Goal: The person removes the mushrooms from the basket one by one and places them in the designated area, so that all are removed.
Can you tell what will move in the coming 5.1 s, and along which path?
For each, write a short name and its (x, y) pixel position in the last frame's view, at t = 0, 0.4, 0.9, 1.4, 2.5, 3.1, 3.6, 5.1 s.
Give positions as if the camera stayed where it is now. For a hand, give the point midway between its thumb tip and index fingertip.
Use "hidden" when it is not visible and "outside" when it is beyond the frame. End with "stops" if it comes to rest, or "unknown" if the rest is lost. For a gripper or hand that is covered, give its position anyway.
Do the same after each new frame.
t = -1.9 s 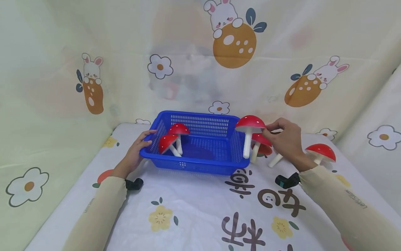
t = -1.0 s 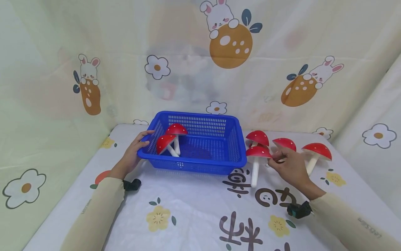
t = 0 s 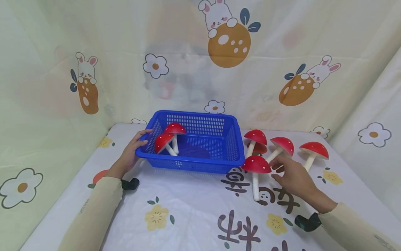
red-capped toy mushroom: (165, 144) (165, 144) (165, 144) (165, 144) (163, 143) (165, 139) (171, 133) (209, 130)
right hand: (274, 170) (278, 166) (240, 152) (183, 141) (174, 139) (177, 134) (184, 127) (224, 126)

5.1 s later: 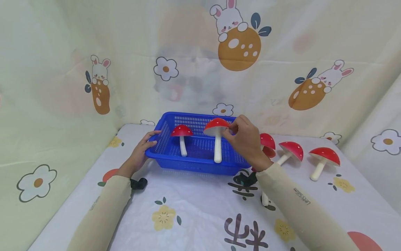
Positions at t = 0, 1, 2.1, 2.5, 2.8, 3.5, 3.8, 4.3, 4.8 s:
red-capped toy mushroom: (217, 132) (261, 150) (302, 171) (300, 176) (299, 178) (307, 179) stops
right hand: (233, 129) (279, 148) (317, 166) (314, 174) (312, 183) (296, 185) (282, 181) (253, 143) (218, 118)

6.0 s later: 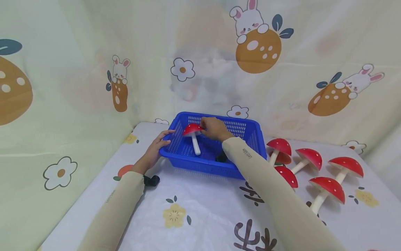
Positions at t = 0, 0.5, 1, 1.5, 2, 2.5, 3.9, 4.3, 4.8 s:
red-capped toy mushroom: (194, 135) (195, 133) (198, 133) (201, 129) (211, 124) (217, 123) (254, 135) (274, 144) (296, 154)
right hand: (208, 130) (210, 129) (213, 128) (216, 124) (225, 119) (232, 118) (270, 129) (291, 139) (316, 150)

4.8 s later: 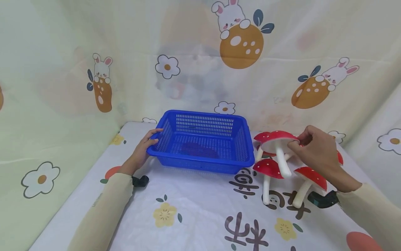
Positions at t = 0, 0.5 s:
red-capped toy mushroom: (279, 146) (317, 157)
right hand: (298, 142) (336, 154)

